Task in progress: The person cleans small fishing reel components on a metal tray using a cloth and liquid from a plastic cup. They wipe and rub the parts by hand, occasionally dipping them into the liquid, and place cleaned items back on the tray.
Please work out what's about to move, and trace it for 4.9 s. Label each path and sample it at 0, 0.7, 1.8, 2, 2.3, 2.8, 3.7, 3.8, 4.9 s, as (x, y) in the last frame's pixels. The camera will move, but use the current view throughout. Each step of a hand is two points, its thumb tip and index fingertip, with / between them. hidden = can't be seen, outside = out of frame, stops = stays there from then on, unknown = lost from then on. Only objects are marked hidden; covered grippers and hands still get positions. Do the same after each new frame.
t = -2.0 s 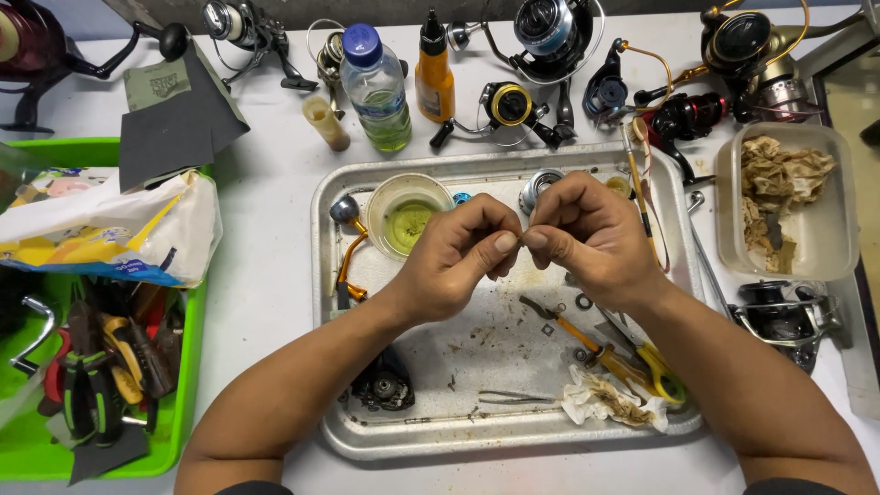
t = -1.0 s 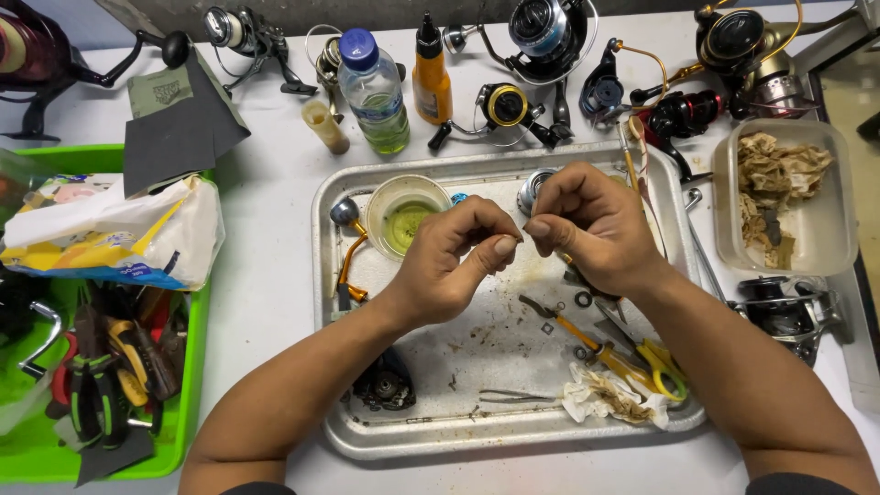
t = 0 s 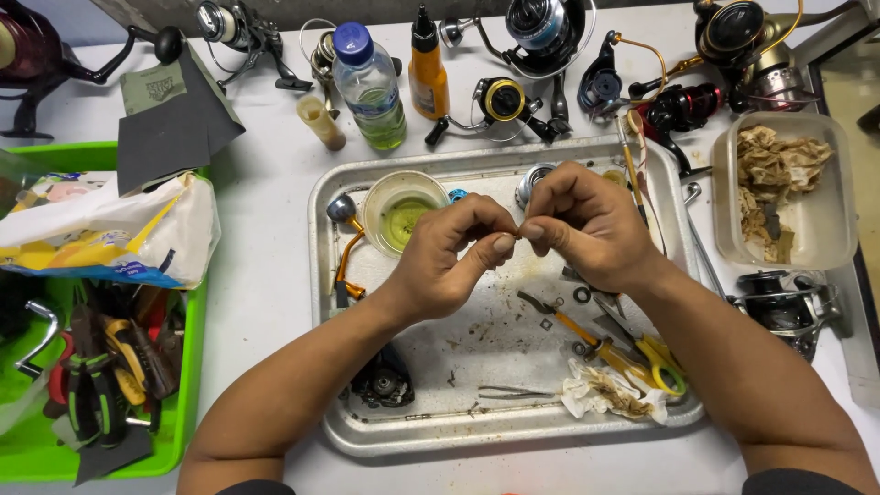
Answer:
tiny metal reel part: (517, 234) (516, 240) (518, 240) (521, 241) (519, 243) (518, 241) (516, 224) (514, 221) (509, 214)
small dark sandpaper piece: hidden hidden hidden (528, 240) (524, 240) (527, 241) (525, 221) (522, 220) (516, 216)
left hand: (509, 235)/(515, 234) (509, 234)/(516, 232) (510, 238)/(519, 234) (509, 236)/(518, 238) (510, 240)/(521, 245) (505, 234)/(518, 244) (503, 225)/(513, 228) (501, 221)/(511, 224) (498, 214)/(504, 214)
right hand: (522, 223)/(526, 211) (515, 238)/(519, 223) (518, 237)/(524, 223) (529, 231)/(537, 219) (521, 245)/(528, 232) (529, 237)/(537, 224) (526, 217)/(535, 207) (521, 220)/(531, 206) (517, 219)/(525, 217)

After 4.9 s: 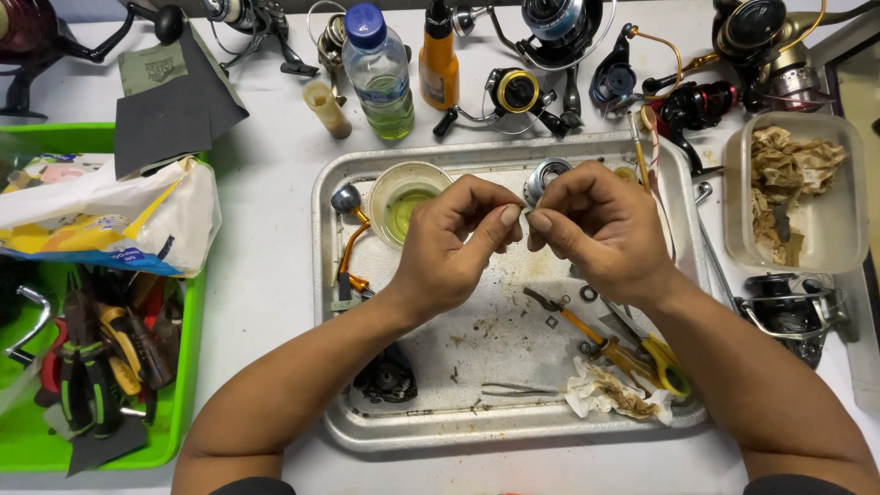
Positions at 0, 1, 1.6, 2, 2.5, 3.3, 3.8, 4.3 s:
small dark sandpaper piece: (531, 212) (530, 207) (530, 209) (542, 226) (550, 232) (535, 212) stops
left hand: (513, 209)/(519, 209) (520, 212)/(524, 210) (517, 213)/(521, 209) (505, 211)/(511, 202) (516, 220)/(517, 206) (527, 220)/(530, 210) stops
right hand: (532, 215)/(540, 213) (530, 207)/(536, 203) (531, 214)/(540, 206) (540, 228)/(547, 231) (549, 226)/(559, 230) (537, 217)/(550, 205) (538, 219)/(548, 208) (533, 213)/(545, 203)

